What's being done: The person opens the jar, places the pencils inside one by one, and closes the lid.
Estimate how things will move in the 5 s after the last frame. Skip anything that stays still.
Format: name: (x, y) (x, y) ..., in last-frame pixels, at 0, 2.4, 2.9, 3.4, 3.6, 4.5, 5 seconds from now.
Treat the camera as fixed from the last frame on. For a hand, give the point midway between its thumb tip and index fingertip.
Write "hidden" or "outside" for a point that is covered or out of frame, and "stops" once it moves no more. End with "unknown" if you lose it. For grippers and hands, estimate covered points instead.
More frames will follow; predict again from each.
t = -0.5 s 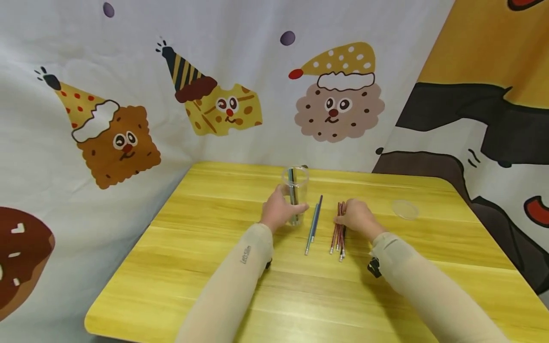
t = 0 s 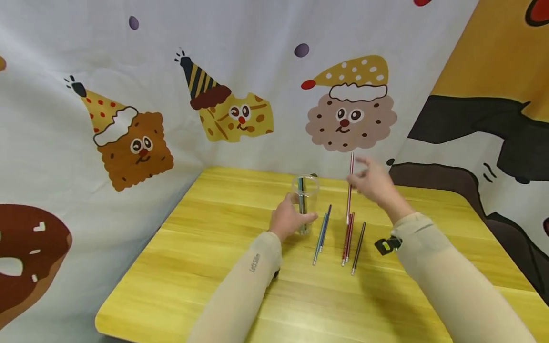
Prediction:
dark brown pencil: (359, 248) (380, 235) (326, 149) (311, 194) (310, 197) hidden hidden
red pencil: (349, 238) (349, 238) (349, 238) (349, 238) (349, 238) (349, 237) (361, 239)
right hand: (352, 167) (372, 205) (336, 132) (312, 176) (311, 178) (357, 223) (365, 227)

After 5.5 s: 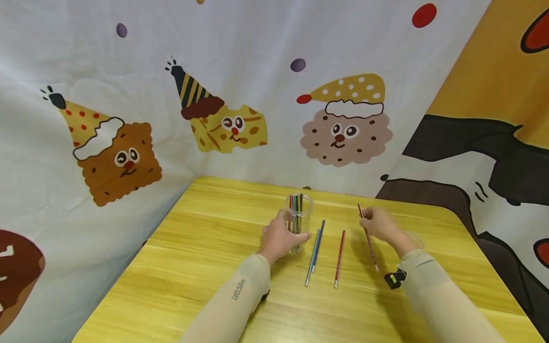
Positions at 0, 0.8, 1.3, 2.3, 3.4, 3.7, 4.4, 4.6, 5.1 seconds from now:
red pencil: (368, 237) (302, 205) hidden hidden hidden hidden hidden hidden hidden
red pencil: (340, 258) (340, 258) (340, 258) (340, 258) (350, 259) (350, 255) (319, 177) (307, 203) (299, 221)
right hand: (363, 219) (303, 185) (290, 206) (327, 197) (343, 241) (341, 240) (327, 156) (310, 179) (299, 201)

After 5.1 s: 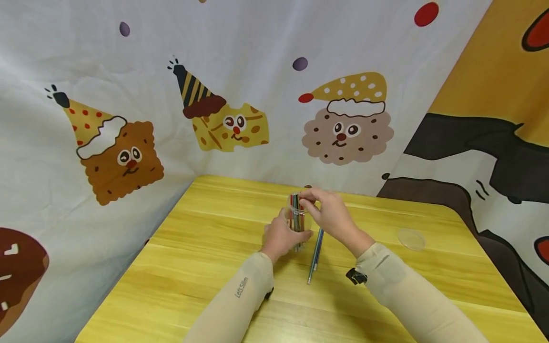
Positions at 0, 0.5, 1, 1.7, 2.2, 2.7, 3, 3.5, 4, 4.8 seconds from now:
teal pencil: (314, 256) (314, 256) (314, 256) (314, 256) (310, 257) (331, 262) (354, 257) (356, 257) (335, 186) (305, 171)
dark blue striped pencil: (320, 245) (320, 245) (320, 245) (320, 245) (323, 245) (335, 244) (349, 244) stops
right hand: (301, 200) (298, 207) (299, 202) (313, 225) (312, 236) (329, 239) (347, 241) (348, 238) (334, 160) (315, 153)

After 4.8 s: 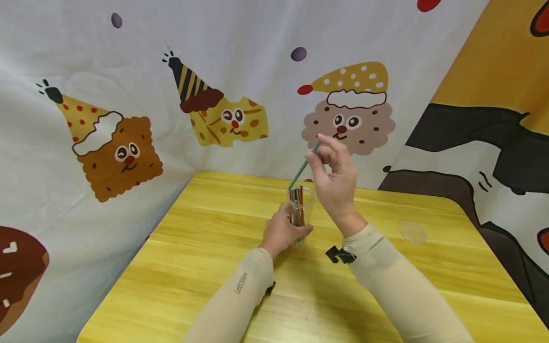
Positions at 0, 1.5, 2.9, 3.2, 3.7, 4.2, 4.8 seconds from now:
teal pencil: (304, 166) (310, 180) (298, 211) (298, 212) hidden hidden hidden
right hand: (314, 147) (318, 160) (299, 199) (303, 192) (349, 228) (350, 239) (349, 243)

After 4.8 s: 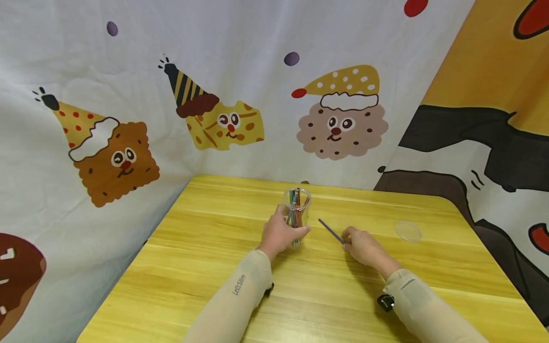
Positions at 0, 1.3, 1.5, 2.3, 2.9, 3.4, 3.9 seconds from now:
dark blue striped pencil: (338, 238) (342, 258) (353, 246) (314, 193) hidden hidden hidden
left hand: (302, 218) (303, 229) (302, 235) (309, 238) stops
right hand: (345, 243) (353, 265) (354, 250) (307, 195) (300, 219) unknown

